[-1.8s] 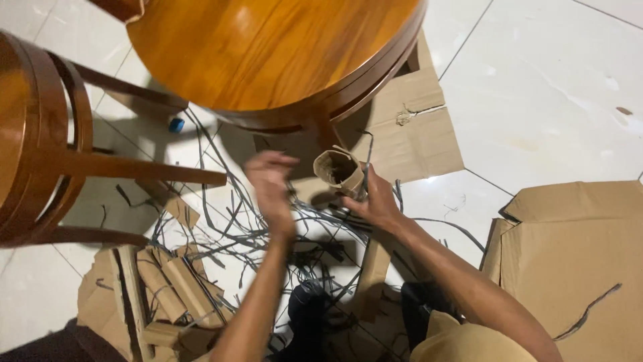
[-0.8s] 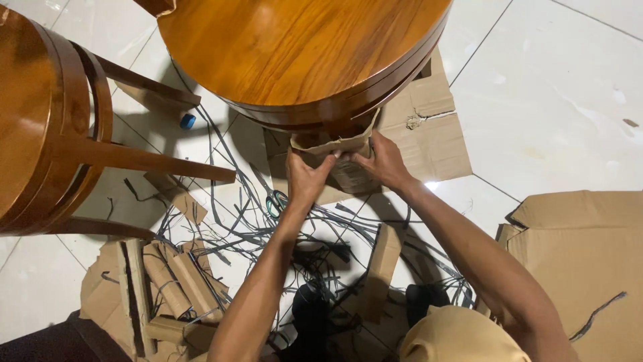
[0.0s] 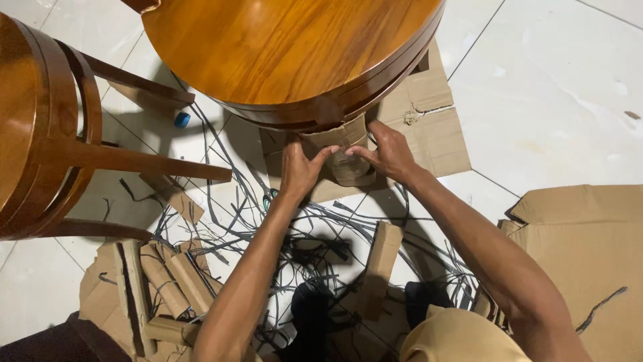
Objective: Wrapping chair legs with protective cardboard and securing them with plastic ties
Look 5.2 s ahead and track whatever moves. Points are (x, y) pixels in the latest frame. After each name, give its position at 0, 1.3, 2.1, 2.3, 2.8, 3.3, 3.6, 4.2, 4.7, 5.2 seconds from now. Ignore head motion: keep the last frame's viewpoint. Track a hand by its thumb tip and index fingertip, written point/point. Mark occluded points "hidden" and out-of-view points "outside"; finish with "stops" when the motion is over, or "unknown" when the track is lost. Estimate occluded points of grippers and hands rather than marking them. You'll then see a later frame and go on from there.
curled cardboard sleeve: (342, 151) (344, 148) (340, 154) (341, 151) (342, 145) (338, 149) (340, 151) (330, 157) (330, 171) (330, 171)
short grey plastic tie: hidden (362, 172) (427, 119) (377, 116) (360, 143) (375, 165) (378, 165) (293, 163) (302, 178) (324, 177)
left hand: (334, 152)/(309, 136) (364, 161)/(350, 166) (359, 150)/(341, 143) (360, 144)/(331, 155) (348, 158)/(339, 156) (337, 144)/(331, 147) (336, 158)/(328, 150) (318, 142)/(318, 136) (313, 161)/(311, 153) (337, 182)/(335, 180)
right hand: (348, 151)/(366, 136) (346, 177)/(352, 160) (437, 113)/(422, 117) (382, 121)/(378, 102) (334, 145)/(348, 139) (327, 151)/(337, 128) (335, 147)/(336, 129) (325, 145)/(352, 137) (355, 173)/(334, 162) (345, 165)/(336, 165)

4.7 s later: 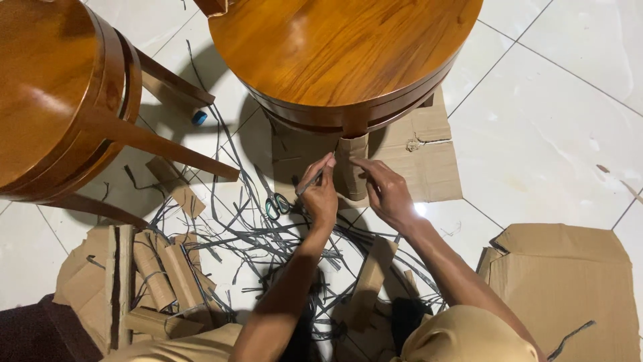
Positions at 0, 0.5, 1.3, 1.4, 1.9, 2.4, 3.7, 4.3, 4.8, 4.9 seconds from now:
short grey plastic tie: (320, 175) (341, 175) (347, 160) (349, 160) (345, 156) (365, 147) (355, 153) stops
left hand: (331, 161)/(330, 154) (352, 182)/(351, 180) (343, 162)/(342, 170) (344, 154)/(338, 175) (323, 156)/(327, 158) (322, 144)/(324, 142) (353, 162)/(356, 167) (348, 155)/(350, 148) stops
right hand: (369, 177)/(352, 163) (362, 168)/(354, 167) (353, 165)/(346, 161) (351, 169)/(346, 165) (365, 157)/(357, 162) (399, 142)/(388, 147) (358, 160)/(350, 157) (360, 159)/(352, 155) stops

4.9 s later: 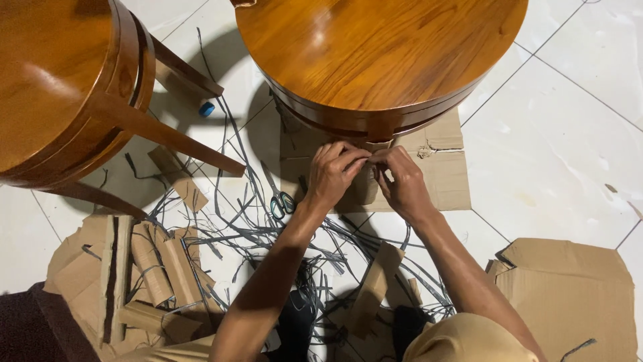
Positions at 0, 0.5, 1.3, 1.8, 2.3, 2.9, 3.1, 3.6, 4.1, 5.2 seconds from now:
bunch of grey plastic ties: hidden hidden hidden hidden hidden hidden hidden (416, 229) (399, 196) (358, 240)
left hand: (363, 161)/(368, 155) (364, 162)/(366, 157) (367, 163)/(367, 159) (366, 158)/(361, 158) (345, 150)/(345, 156) (308, 185)/(310, 178) (319, 204)/(321, 198) (344, 223)/(347, 208) (355, 204)/(354, 192) (234, 237)/(225, 229)
right hand: (372, 164)/(369, 160) (370, 161)/(372, 160) (375, 158)/(376, 159) (370, 158)/(373, 162) (386, 164)/(385, 163) (380, 220)/(381, 215) (380, 245)/(375, 231) (392, 237)/(389, 224) (400, 196)/(398, 195) (362, 249)/(350, 237)

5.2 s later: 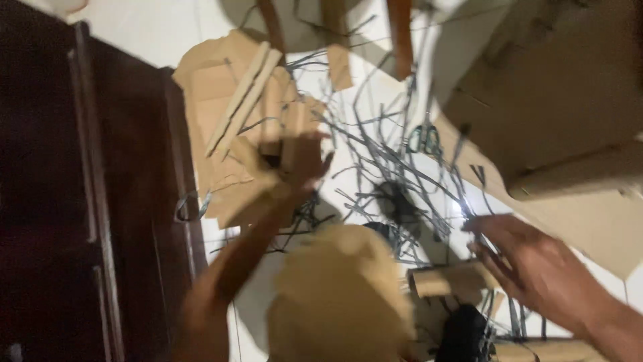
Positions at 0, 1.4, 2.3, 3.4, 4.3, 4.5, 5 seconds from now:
bunch of grey plastic ties: (482, 241) hidden (329, 158) (361, 182) (369, 185) (380, 179) (426, 163)
short folded cardboard piece: (256, 169) (256, 169) (256, 169) (288, 174) (287, 187) stops
left hand: (332, 152)/(331, 139) (249, 152)/(246, 151) (324, 134)/(328, 133) (243, 175)/(246, 171) (373, 206)/(371, 206) (385, 208)/(385, 205) (363, 228)/(356, 209)
right hand: (483, 253)/(472, 233) (498, 219)/(491, 208) (328, 165)/(324, 180) (355, 174)/(348, 186) (361, 170)/(347, 192) (367, 177)/(365, 195) (427, 156)/(420, 171)

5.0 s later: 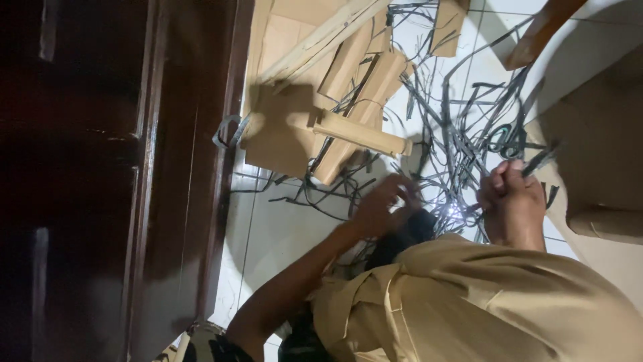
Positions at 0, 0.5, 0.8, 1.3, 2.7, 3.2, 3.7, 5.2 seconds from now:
bunch of grey plastic ties: (517, 166) (526, 159) (483, 188) (549, 195) (524, 206) (523, 198) (526, 197) (592, 260)
long folded cardboard piece: (359, 118) (359, 118) (359, 118) (359, 118) (359, 118) (359, 118) (359, 118) (332, 141)
left hand: (417, 207)/(416, 187) (412, 123)/(403, 118) (470, 207)/(469, 212) (422, 73)/(412, 50) (415, 5)/outside (380, 72)/(379, 62) (435, 133)/(432, 142) (386, 117)/(380, 118)
right hand: (521, 160)/(506, 171) (522, 157)/(504, 169) (487, 175)/(479, 189) (543, 196)/(520, 205) (509, 212)/(497, 214) (503, 202)/(498, 215) (514, 200)/(497, 204) (595, 262)/(572, 262)

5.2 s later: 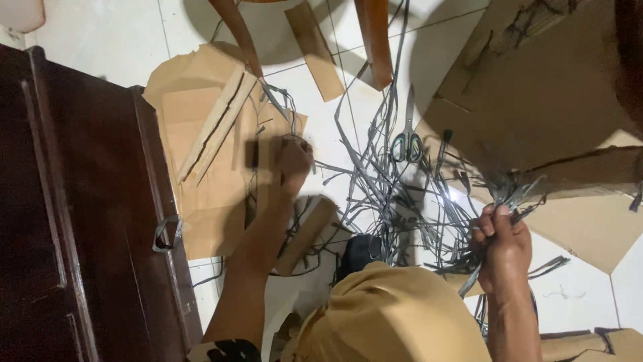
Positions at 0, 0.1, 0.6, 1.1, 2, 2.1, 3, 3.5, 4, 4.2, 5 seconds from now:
bunch of grey plastic ties: (502, 203) (495, 199) (443, 198) (459, 195) (451, 189) (451, 191) (473, 195) (533, 211) outside outside (593, 243)
long grey plastic tie: hidden hidden hidden hidden (256, 113) (257, 114) (358, 102) (524, 226) outside outside (594, 206)
long folded cardboard piece: (269, 186) (270, 180) (311, 191) (311, 191) (311, 191) (311, 191) (311, 191) hidden hidden hidden hidden
left hand: (308, 144)/(304, 147) (317, 146)/(311, 148) (439, 245)/(444, 248) (285, 131)/(267, 130) (271, 134)/(260, 127) (271, 134)/(265, 131) (351, 110)/(349, 125) (544, 248)/(527, 253) outside outside (597, 209)/(585, 218)
right hand: (506, 204)/(490, 212) (494, 205)/(477, 212) (448, 207)/(435, 213) (457, 203)/(442, 211) (450, 202)/(434, 209) (450, 202)/(433, 208) (469, 200)/(450, 205) (545, 225)/(509, 225) outside outside (586, 246)/(578, 253)

